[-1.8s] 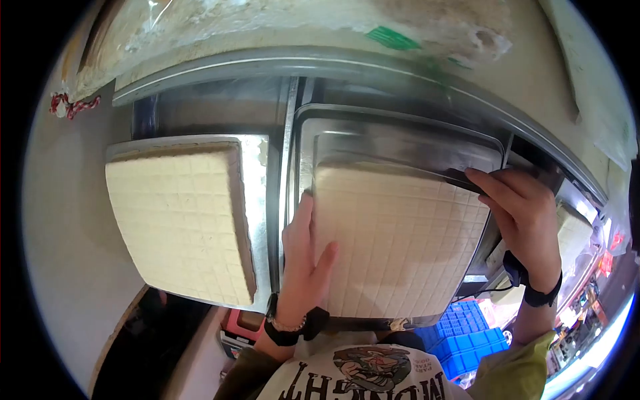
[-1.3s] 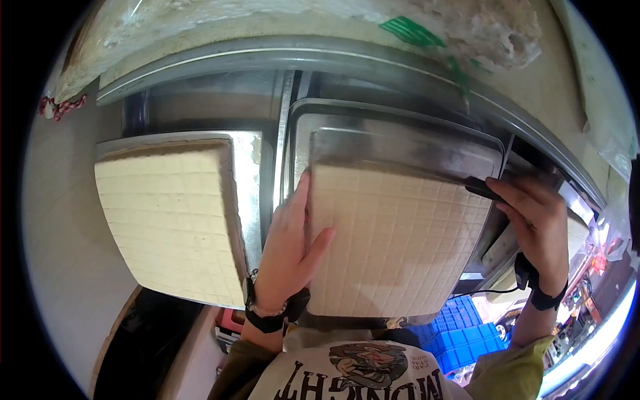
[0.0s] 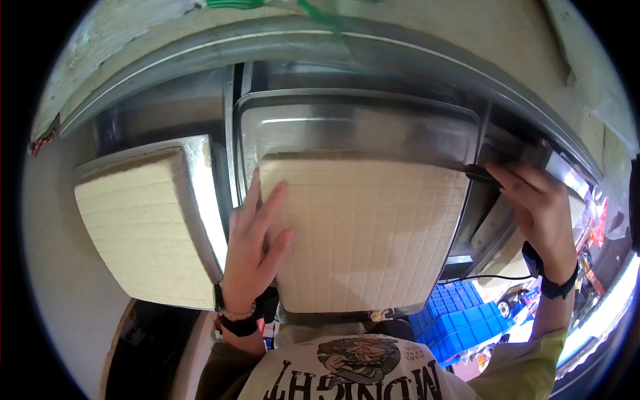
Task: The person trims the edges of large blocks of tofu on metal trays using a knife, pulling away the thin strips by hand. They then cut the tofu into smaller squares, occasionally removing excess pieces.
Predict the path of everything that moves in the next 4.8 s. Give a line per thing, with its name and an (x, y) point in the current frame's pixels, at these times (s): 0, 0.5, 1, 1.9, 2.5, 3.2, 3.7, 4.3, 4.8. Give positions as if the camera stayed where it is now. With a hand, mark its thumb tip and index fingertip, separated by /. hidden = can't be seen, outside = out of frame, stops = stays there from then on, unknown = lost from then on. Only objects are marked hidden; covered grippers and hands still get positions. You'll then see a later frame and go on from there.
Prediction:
black-handled kitchen knife: (452, 167) (469, 167) (457, 169) (470, 152) (521, 245) (547, 336) (536, 339) (547, 332) (476, 368)
thin tofu strip: hidden hidden hidden (351, 109) (351, 109) (365, 113) (367, 269) (360, 370) (390, 323)
left hand: (287, 229)/(281, 187) (289, 232)/(279, 185) (291, 235)/(279, 187) (288, 237)/(276, 189) (270, 320)/(263, 279) (370, 145)/(357, 117) (345, 134)/(340, 122) (358, 373)/(356, 358) (386, 332)/(384, 318)
right hand: (522, 191)/(493, 163) (543, 199)/(528, 174) (522, 194)/(502, 171) (519, 185)/(507, 155) (538, 289)/(548, 268) (532, 368)/(544, 358) (521, 370)/(532, 360) (534, 359)/(545, 347) (486, 377)/(494, 372)

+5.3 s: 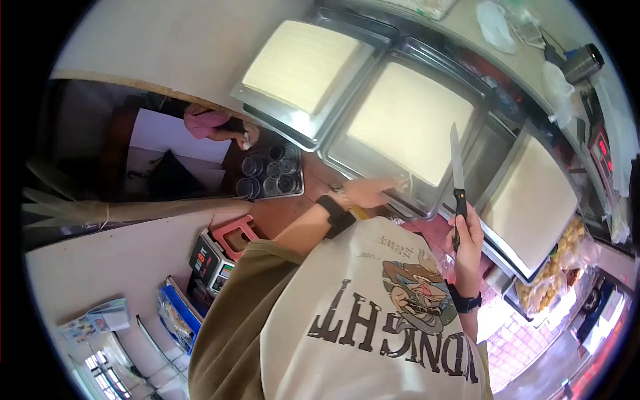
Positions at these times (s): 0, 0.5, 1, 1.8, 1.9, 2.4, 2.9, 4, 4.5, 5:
black-handled kitchen knife: (458, 180) (354, 143) (228, 95) (236, 81) (238, 81) (241, 82) (241, 82) (252, 86) stops
left hand: (387, 199)/(397, 182) (331, 162)/(338, 153) (247, 111)/(246, 108) (241, 94)/(244, 88) (241, 94)/(243, 87) (241, 99)/(242, 88) (241, 101)/(243, 87) (241, 103)/(242, 83) (241, 102)/(242, 83) (248, 104)/(249, 88)
right hand: (459, 213)/(461, 196) (364, 183)/(371, 162) (240, 98)/(236, 90) (246, 86)/(244, 79) (246, 85)/(245, 79) (249, 87)/(247, 81) (250, 85)/(247, 81) (262, 94)/(257, 85) stops

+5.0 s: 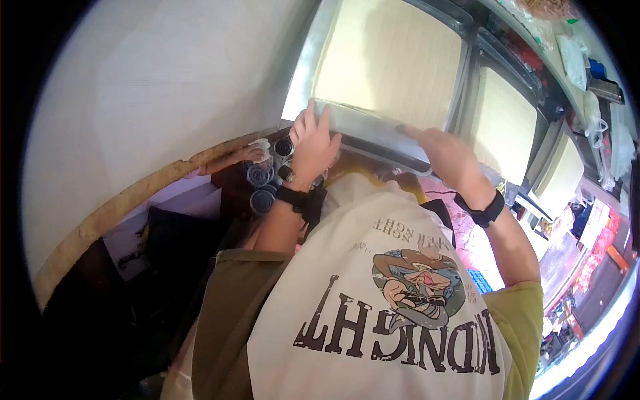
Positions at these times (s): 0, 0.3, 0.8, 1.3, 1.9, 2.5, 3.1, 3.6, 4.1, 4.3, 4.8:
black-handled kitchen knife: (390, 125) (395, 127) (404, 132) (415, 138) (428, 143) (440, 148) (455, 153) (464, 160) (474, 166) (491, 176) (485, 176)
right hand: (432, 147)/(411, 126) (435, 149)/(414, 129) (442, 153)/(422, 133) (449, 162)/(431, 139) (462, 168)/(445, 146) (472, 171)/(454, 149) (482, 172)/(467, 154) (490, 178)/(479, 161) (500, 184)/(488, 167) (508, 189)/(504, 175) (506, 205)/(507, 186)

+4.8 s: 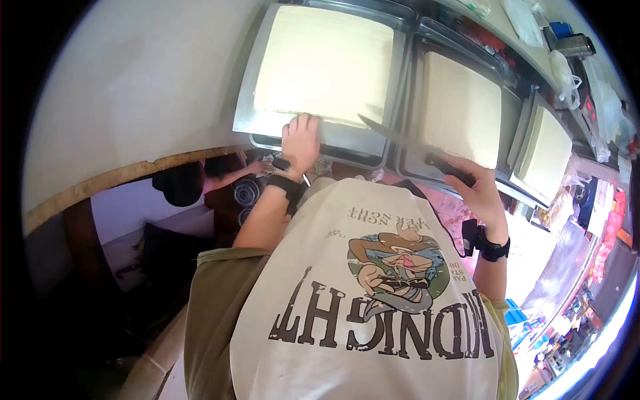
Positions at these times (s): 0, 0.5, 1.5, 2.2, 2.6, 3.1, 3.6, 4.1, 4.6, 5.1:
black-handled kitchen knife: (415, 147) (409, 141) (512, 162) (514, 208) (511, 196) (455, 109) (419, 56) (414, 53) (408, 62) (406, 72)
thin tofu strip: (330, 121) (331, 128) (443, 171) (483, 177) (473, 178) (473, 178) hidden hidden hidden hidden
left hand: (314, 136)/(315, 118) (306, 139)/(310, 125) (437, 159)/(442, 155) (480, 177)/(481, 173) (455, 173)/(456, 168) (365, 113)/(366, 80) (369, 124)/(385, 89) stops
right hand: (449, 175)/(445, 153) (442, 167)/(438, 145) (516, 197)/(523, 181) (511, 238)/(518, 229) (510, 219)/(516, 208) (455, 129)/(464, 109) (418, 74)/(422, 62) (409, 72)/(420, 58) (408, 82)/(413, 68) (401, 91)/(411, 79)

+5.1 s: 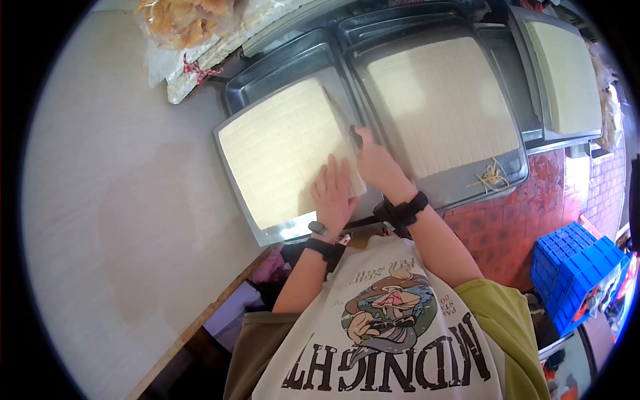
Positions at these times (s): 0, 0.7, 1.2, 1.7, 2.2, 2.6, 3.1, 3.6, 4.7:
black-handled kitchen knife: (349, 125) (356, 141) (362, 153) (366, 159) (370, 169) (373, 177) (376, 185) (380, 194) (394, 220)
right hand: (356, 152)/(361, 126) (369, 165)/(369, 143) (375, 177)/(375, 155) (378, 186)/(380, 163) (383, 195)/(384, 173) (385, 204)/(387, 181) (389, 211)/(390, 189) (391, 218)/(394, 196) (414, 255)/(415, 233)

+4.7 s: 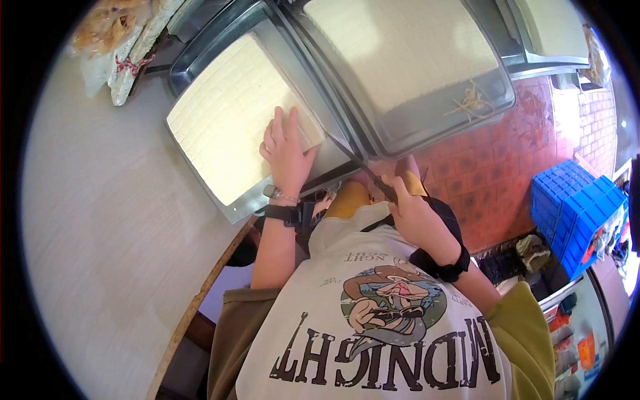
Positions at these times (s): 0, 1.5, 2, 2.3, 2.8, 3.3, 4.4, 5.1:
black-handled kitchen knife: (360, 164) (366, 71) (382, 67) (438, 57) (532, 79) (527, 84) (165, 196) (158, 166)
thin tofu strip: (304, 108) (291, 71) (311, 78) (375, 95) (494, 102) (483, 108) hidden hidden
left hand: (315, 147)/(293, 107) (336, 97)/(315, 78) (352, 114)/(331, 91) (360, 120)/(360, 96) (475, 116)/(479, 102) (461, 130)/(461, 119) (218, 205)/(204, 197) (218, 209)/(209, 199)
right hand: (392, 202)/(389, 176) (405, 122)/(398, 116) (421, 119)/(414, 112) (460, 108)/(450, 104) (536, 119)/(531, 110) (534, 120)/(529, 114) (182, 211)/(171, 191) (171, 183)/(169, 166)

